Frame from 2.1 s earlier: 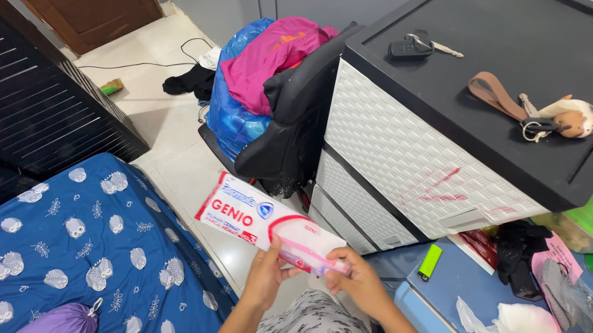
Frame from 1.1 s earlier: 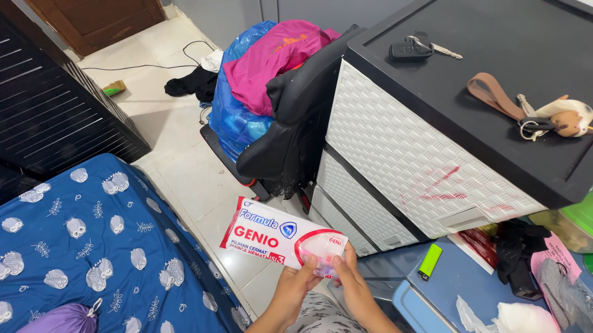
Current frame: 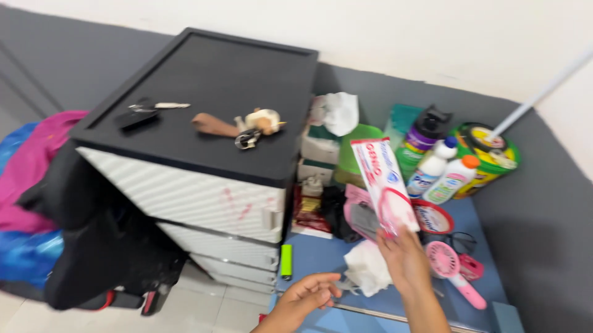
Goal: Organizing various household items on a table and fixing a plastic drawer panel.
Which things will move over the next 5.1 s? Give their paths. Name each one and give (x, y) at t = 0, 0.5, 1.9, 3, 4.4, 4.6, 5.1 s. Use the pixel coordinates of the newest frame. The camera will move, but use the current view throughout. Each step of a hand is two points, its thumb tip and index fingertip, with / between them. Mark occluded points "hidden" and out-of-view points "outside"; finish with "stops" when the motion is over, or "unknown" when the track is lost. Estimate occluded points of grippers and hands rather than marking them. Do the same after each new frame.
Formula Genio toothbrush pack: (384, 185) (362, 146) (363, 151) stops
black strap harness with mount: (335, 211) (335, 211) (393, 228) (383, 294) stops
pink paper card: (358, 205) (358, 205) (358, 205) (374, 221) (391, 227) (406, 201) (381, 216)
gray cloth: (365, 220) (365, 220) hidden (384, 231) hidden (381, 235) (381, 235)
left hand: (324, 292)/(336, 278) (344, 281)/(353, 269) (349, 256)/(340, 219) (364, 242)/(352, 215) (381, 214)/(378, 212) (362, 192)/(363, 196) (360, 214)/(362, 215)
right hand: (403, 229)/(398, 222) (361, 168)/(358, 166) (456, 228)/(430, 222) (397, 254)/(391, 221) (395, 232)/(390, 219) (425, 218)/(425, 208) (410, 244)/(404, 228)

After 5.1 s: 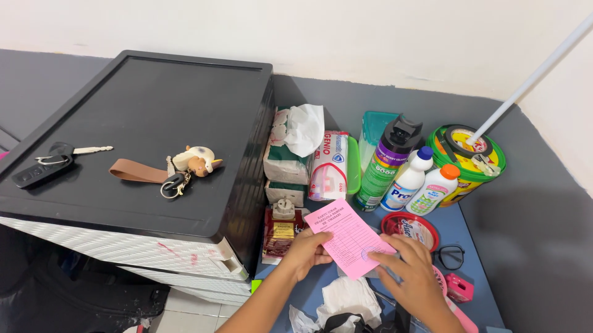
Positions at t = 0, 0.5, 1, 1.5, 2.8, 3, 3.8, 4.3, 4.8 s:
Formula Genio toothbrush pack: (329, 166) (328, 157) (339, 135) (332, 140) (331, 161) stops
pink paper card: (349, 239) (359, 229) (335, 176) (340, 161) (311, 164) stops
red round Assorted lid: (410, 229) (410, 229) (410, 229) (410, 229) (377, 226) (370, 224) outside outside outside
left hand: (331, 233)/(335, 232) (329, 187)/(334, 180) (334, 139)/(332, 141) (333, 156)/(331, 158) (323, 201)/(322, 195) (327, 205)/(327, 199) (431, 332)/(434, 328) outside outside
right hand: (381, 269)/(374, 253) (390, 248)/(383, 237) (349, 201)/(342, 186) (327, 182)/(328, 174) (406, 218)/(402, 211) (400, 219)/(398, 210) outside outside outside

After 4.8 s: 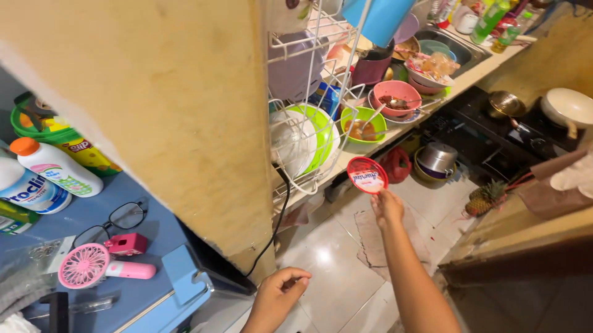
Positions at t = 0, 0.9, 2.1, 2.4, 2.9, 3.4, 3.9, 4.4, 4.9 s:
red round Assorted lid: (367, 176) (357, 165) hidden hidden hidden hidden hidden hidden hidden
pink handheld fan: (98, 267) (98, 267) (120, 268) (139, 260) outside outside outside outside outside
gray cloth: (19, 282) (19, 282) (19, 282) (19, 282) (19, 282) (19, 282) (19, 282) (19, 282) (32, 294)
left hand: (307, 283)/(309, 279) (295, 283)/(296, 281) outside outside outside outside outside outside outside
right hand: (383, 189)/(382, 189) (361, 200)/(364, 193) (159, 274)/(163, 252) (173, 268)/(182, 248) outside/(30, 299) outside outside outside (51, 301)/(37, 290)

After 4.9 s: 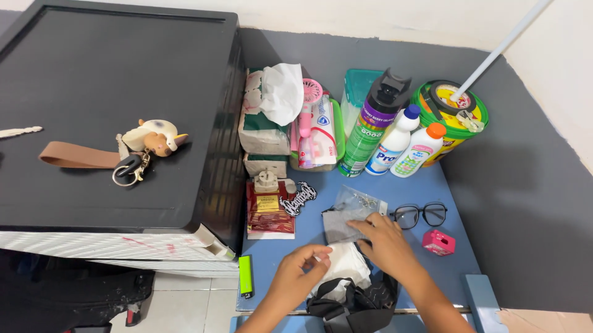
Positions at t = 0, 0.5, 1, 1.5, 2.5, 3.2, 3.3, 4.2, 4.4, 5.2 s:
gray cloth: (343, 226) (347, 258) (339, 297) (323, 272) (337, 271) stops
small pink box: (438, 242) (438, 242) (438, 242) (438, 242) (438, 242) (438, 242) (438, 242) (416, 221) (363, 192) (321, 118)
left hand: (327, 263)/(329, 251) (328, 260)/(332, 244) (330, 277)/(329, 277) (288, 248)/(298, 254) (311, 293)/(309, 272) (301, 285)/(299, 279) (302, 284)/(299, 278) (307, 281)/(301, 276) (311, 278)/(305, 274) (310, 277)/(304, 274)
right hand: (359, 242)/(350, 226) (366, 238)/(356, 235) (344, 317)/(340, 271) (352, 294)/(348, 270) (359, 268)/(365, 253) (361, 262)/(371, 258) (363, 258)/(374, 256) (414, 232)/(427, 214) (366, 200)/(370, 180) (323, 123)/(333, 113)

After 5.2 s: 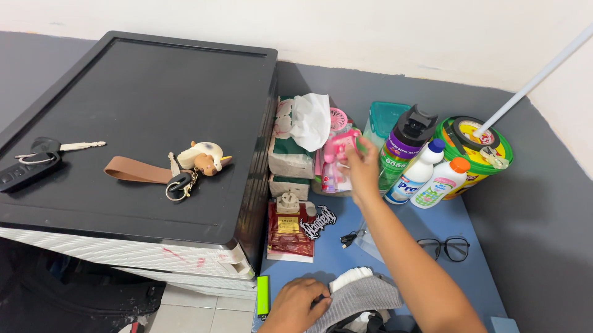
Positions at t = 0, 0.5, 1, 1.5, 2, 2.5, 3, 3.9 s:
small pink box: (346, 143) (354, 132) (353, 130) (357, 134) (356, 131) (355, 129) (354, 126) (357, 123)
left hand: (328, 302)/(323, 299) (328, 300)/(323, 297) (331, 297)/(326, 291) (354, 164)/(358, 159) (352, 143)/(352, 136) (349, 137)/(351, 131) (366, 150)/(365, 141) (344, 313)/(343, 299)
right hand: (346, 148)/(356, 139) (352, 129)/(352, 131) (355, 128)/(350, 131) (361, 163)/(360, 151) (373, 252)/(364, 241) (375, 261)/(366, 251) (386, 260)/(381, 243) (492, 160)/(502, 155)

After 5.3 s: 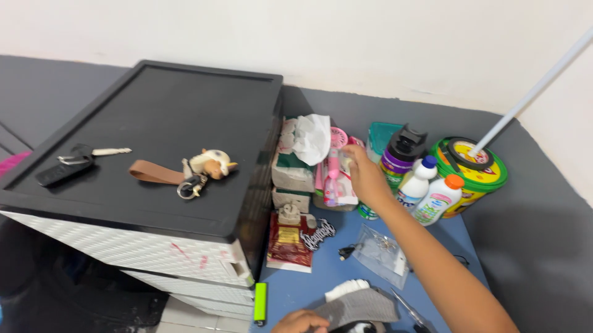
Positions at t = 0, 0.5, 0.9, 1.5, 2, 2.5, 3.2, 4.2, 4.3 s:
clear bag of small metal parts: (383, 250) (383, 250) (379, 241) (387, 240) (391, 253) (363, 247) (358, 250) (355, 249) (351, 247)
empty clear plastic bag: (380, 266) (380, 266) (380, 266) (380, 266) (380, 266) (380, 266) (385, 250) (355, 247) (351, 245)
left hand: outside (355, 304)/(356, 296) (374, 314)/(374, 306) (369, 280)/(360, 259) (375, 269)/(378, 262) (350, 252)/(358, 245) (341, 253)/(351, 247) (354, 258)/(353, 243) (347, 257)/(349, 243)
right hand: (351, 163)/(347, 149) (418, 248)/(415, 236) (381, 248)/(387, 223) (385, 247)/(382, 242) (398, 250)/(387, 251) (398, 231)/(391, 223) (386, 264)/(385, 230) (362, 243)/(364, 235) (360, 245)/(360, 233)

